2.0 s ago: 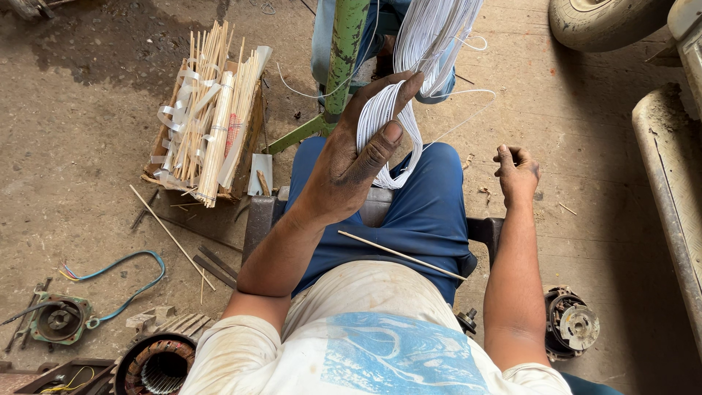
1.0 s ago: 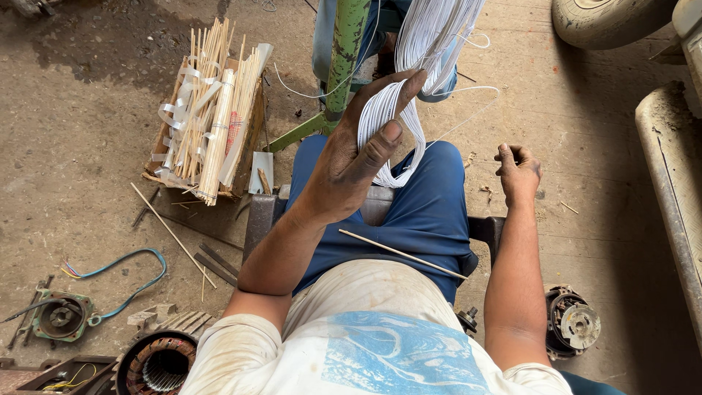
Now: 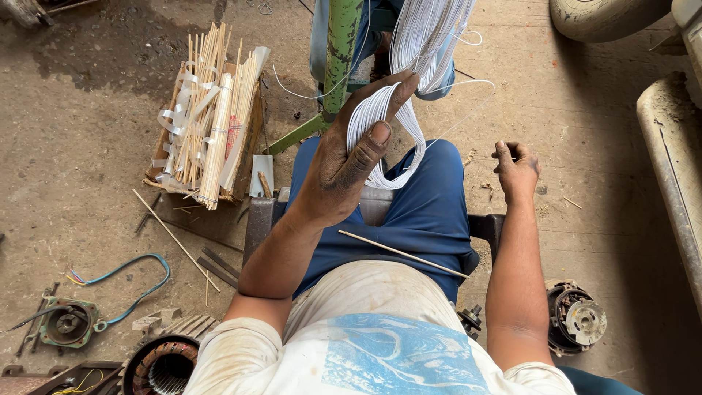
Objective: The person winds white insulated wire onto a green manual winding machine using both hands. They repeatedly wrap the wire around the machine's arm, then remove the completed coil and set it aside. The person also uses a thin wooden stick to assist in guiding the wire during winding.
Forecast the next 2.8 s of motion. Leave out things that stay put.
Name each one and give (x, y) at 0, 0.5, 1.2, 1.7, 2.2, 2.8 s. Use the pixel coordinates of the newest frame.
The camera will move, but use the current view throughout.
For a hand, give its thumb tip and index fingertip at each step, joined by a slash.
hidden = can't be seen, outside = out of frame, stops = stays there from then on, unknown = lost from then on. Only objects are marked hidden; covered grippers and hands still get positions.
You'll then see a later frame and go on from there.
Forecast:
left hand: (380, 129)/(398, 86) (380, 128)/(397, 84) (387, 131)/(403, 86) (389, 136)/(406, 89) (392, 136)/(406, 89) (397, 141)/(407, 96)

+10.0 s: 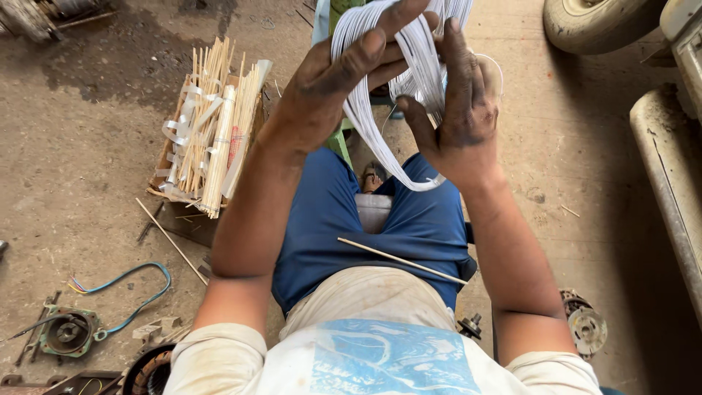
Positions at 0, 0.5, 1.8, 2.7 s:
coil of white insulated wire: (395, 82) (411, 29) (430, 61) (427, 47)
left hand: (359, 47)/(401, 13) outside outside outside
right hand: (410, 94)/(449, 35) (443, 39)/outside outside outside

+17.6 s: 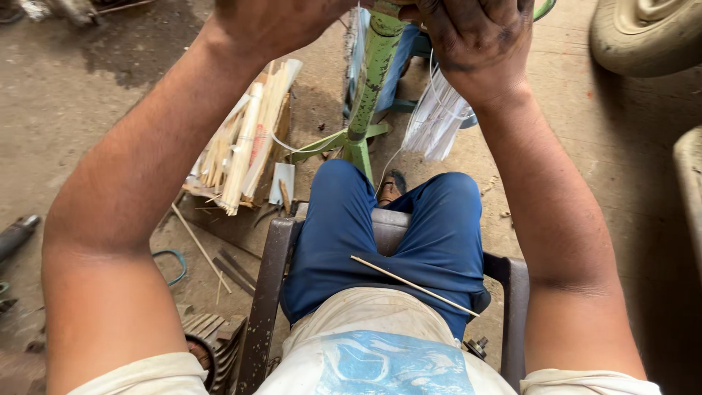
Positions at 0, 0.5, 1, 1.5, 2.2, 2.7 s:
thin wooden stick: (415, 285) (415, 285) (415, 285) (469, 257) (530, 128) (448, 99)

